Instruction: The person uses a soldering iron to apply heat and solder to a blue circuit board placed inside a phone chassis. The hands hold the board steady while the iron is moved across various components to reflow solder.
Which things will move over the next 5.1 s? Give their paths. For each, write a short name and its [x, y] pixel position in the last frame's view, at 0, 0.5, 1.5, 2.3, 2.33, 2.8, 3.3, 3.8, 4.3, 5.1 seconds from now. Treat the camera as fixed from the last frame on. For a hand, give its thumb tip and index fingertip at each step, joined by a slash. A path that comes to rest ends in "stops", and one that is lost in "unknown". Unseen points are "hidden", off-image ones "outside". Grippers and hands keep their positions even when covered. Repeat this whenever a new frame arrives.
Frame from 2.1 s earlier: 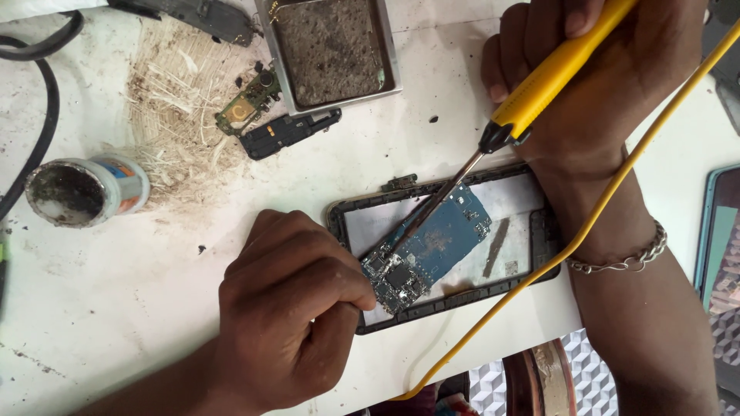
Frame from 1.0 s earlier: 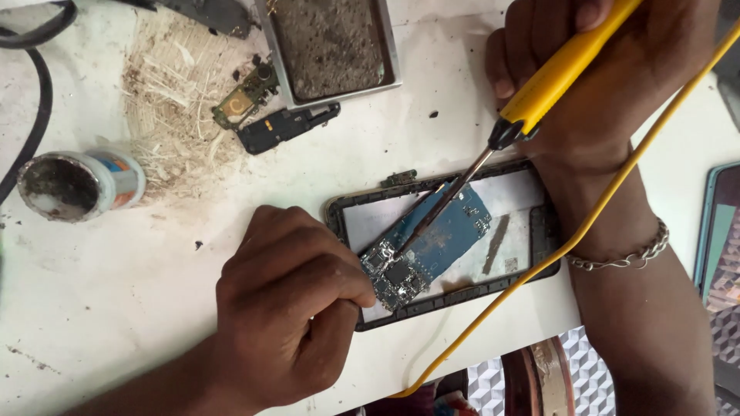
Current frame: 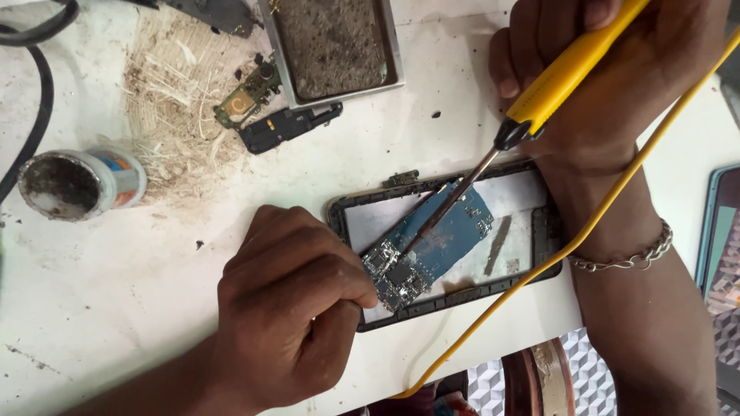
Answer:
yellow soldering iron: [538, 103] [537, 102] [527, 109] [526, 110] [526, 109] [529, 112] [529, 112] [523, 117] [530, 114] [533, 104]
right hand: outside/[589, 65] outside/[589, 63] outside/[584, 67] outside/[578, 59] outside/[577, 58] outside/[586, 50] outside/[584, 58] outside/[574, 59] [688, 8]/[587, 82] [690, 5]/[589, 84]

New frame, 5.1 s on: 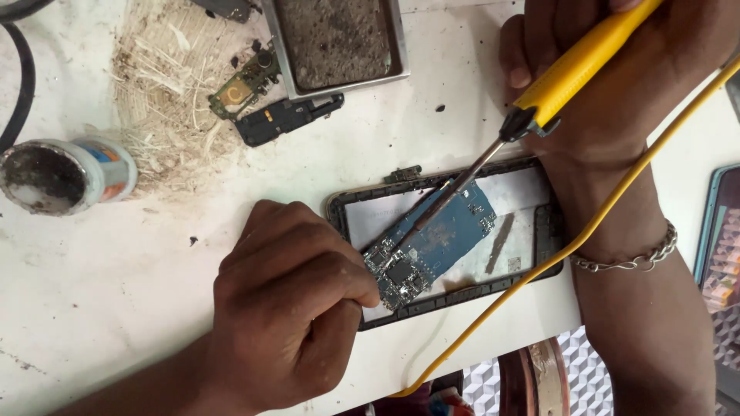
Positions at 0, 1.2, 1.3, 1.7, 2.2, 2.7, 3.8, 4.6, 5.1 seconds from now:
yellow soldering iron: [546, 97] [547, 101] [558, 102] [476, 175] [426, 212] [425, 215] outside outside outside
blue circuit board: [430, 243] [435, 256] [442, 262] [406, 327] [375, 353] [381, 345] [655, 246] [601, 181] [593, 172]
black phone chassis: [449, 244] [449, 244] [449, 244] [449, 244] [449, 244] [449, 244] [449, 244] [531, 184] [565, 177]
left hand: [343, 284]/[358, 301] [348, 292]/[362, 309] [346, 299]/[363, 318] [315, 361]/[328, 372] [293, 375]/[308, 365] [310, 357]/[301, 331] unknown
right hand: outside/[604, 78] outside/[616, 53] outside/[624, 56] [603, 26]/[514, 118] [487, 95]/[438, 164] [471, 100]/[435, 161] unknown

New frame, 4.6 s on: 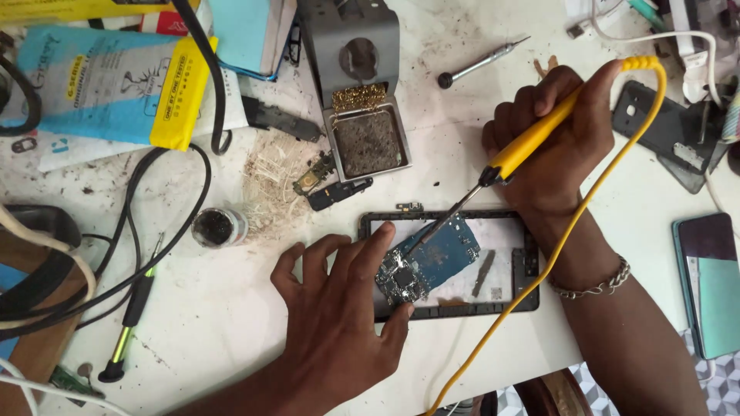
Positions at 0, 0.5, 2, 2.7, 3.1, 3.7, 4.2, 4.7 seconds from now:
left hand: [403, 311]/[382, 225] [395, 302]/[383, 224] [398, 299]/[389, 225] [398, 300]/[390, 225] [397, 299]/[387, 224] [397, 299]/[388, 224] [396, 299]/[385, 225] [370, 276]/[353, 223]
right hand: [627, 67]/[547, 127] [629, 73]/[555, 128] [627, 64]/[549, 128] [616, 65]/[545, 130] [612, 68]/[546, 129] [631, 67]/[550, 125] [638, 69]/[554, 121] [619, 72]/[550, 127]

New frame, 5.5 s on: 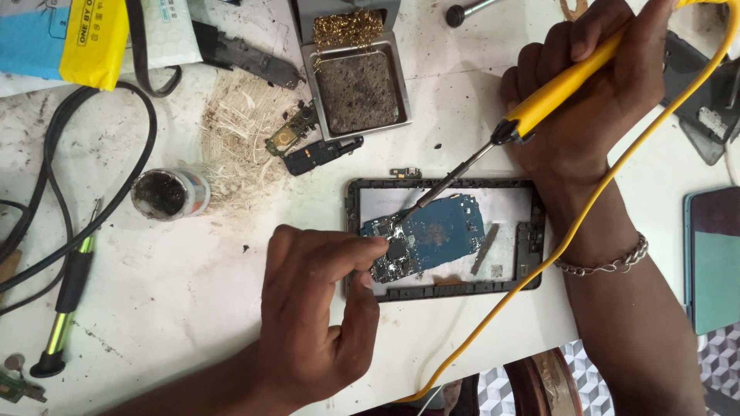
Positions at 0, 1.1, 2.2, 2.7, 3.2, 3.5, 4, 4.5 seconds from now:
yellow soldering iron: [528, 113] [524, 122] [526, 123] [518, 124] [519, 126] [519, 125] [519, 126] [530, 121]
left hand: [357, 275]/[377, 241] [362, 267]/[378, 245] [364, 274]/[385, 268] [367, 275]/[386, 270] [365, 276]/[386, 271] [362, 273]/[384, 269] stops
right hand: [685, 14]/[583, 81] [681, 23]/[582, 89] [689, 23]/[588, 90] [670, 25]/[575, 92] [665, 25]/[577, 89] [662, 24]/[578, 87] [662, 24]/[579, 90] [699, 27]/[585, 87]

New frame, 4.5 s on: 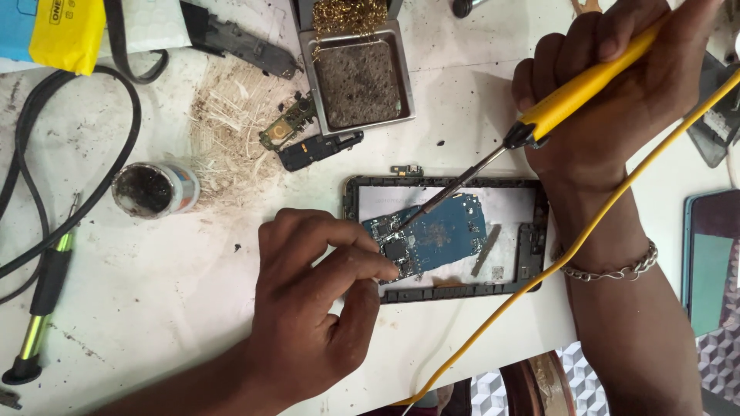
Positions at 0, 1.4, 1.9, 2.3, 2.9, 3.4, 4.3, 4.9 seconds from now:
right hand: [732, 22]/[604, 83] [699, 32]/[594, 86] [720, 24]/[613, 83] [703, 38]/[603, 91] [698, 27]/[600, 86] [698, 29]/[601, 86] [686, 26]/[596, 88] [691, 29]/[594, 92]

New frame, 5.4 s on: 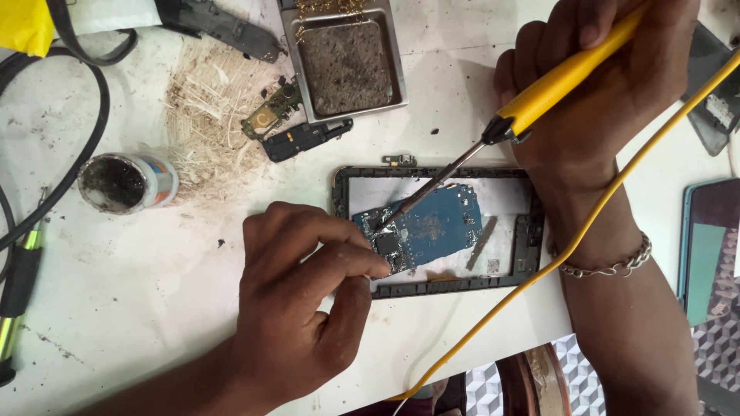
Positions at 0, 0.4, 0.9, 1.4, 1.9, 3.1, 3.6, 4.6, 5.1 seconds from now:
yellow soldering iron: [523, 110] [523, 112] [521, 115] [521, 129] [520, 117] [532, 109] stops
left hand: [354, 270]/[377, 267] [351, 272]/[378, 266] [343, 262]/[380, 250] [344, 262]/[380, 248] [341, 266]/[379, 247] [344, 272]/[380, 257] stops
right hand: [696, 3]/[591, 80] [696, 2]/[590, 84] [690, 7]/[586, 86] [683, 16]/[581, 91] [678, 19]/[583, 87] [688, 5]/[597, 78] [709, 0]/[599, 75] [700, 0]/[602, 75] outside/[604, 69]

